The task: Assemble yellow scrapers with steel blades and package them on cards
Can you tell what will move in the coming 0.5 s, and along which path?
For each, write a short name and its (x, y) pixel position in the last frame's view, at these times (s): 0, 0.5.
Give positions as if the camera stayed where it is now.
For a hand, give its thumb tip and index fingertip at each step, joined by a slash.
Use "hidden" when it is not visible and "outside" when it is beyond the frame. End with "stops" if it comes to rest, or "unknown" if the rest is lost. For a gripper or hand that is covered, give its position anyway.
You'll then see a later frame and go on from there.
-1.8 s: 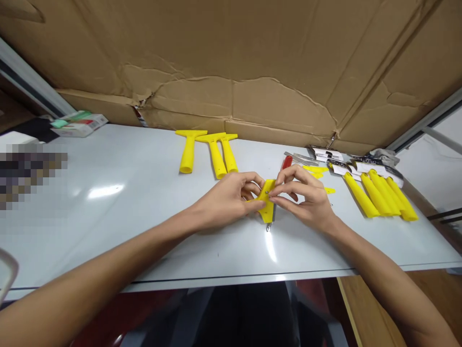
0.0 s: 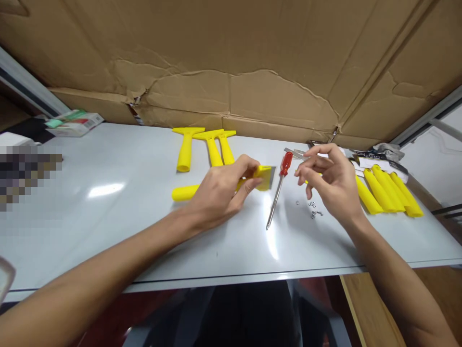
yellow scraper with steel blade: (240, 182) (233, 188)
red-handled screwdriver: (279, 185) (289, 175)
left hand: (261, 181)/(260, 179) (259, 201)/(263, 209)
right hand: (296, 172)/(300, 161) (289, 148)/(290, 134)

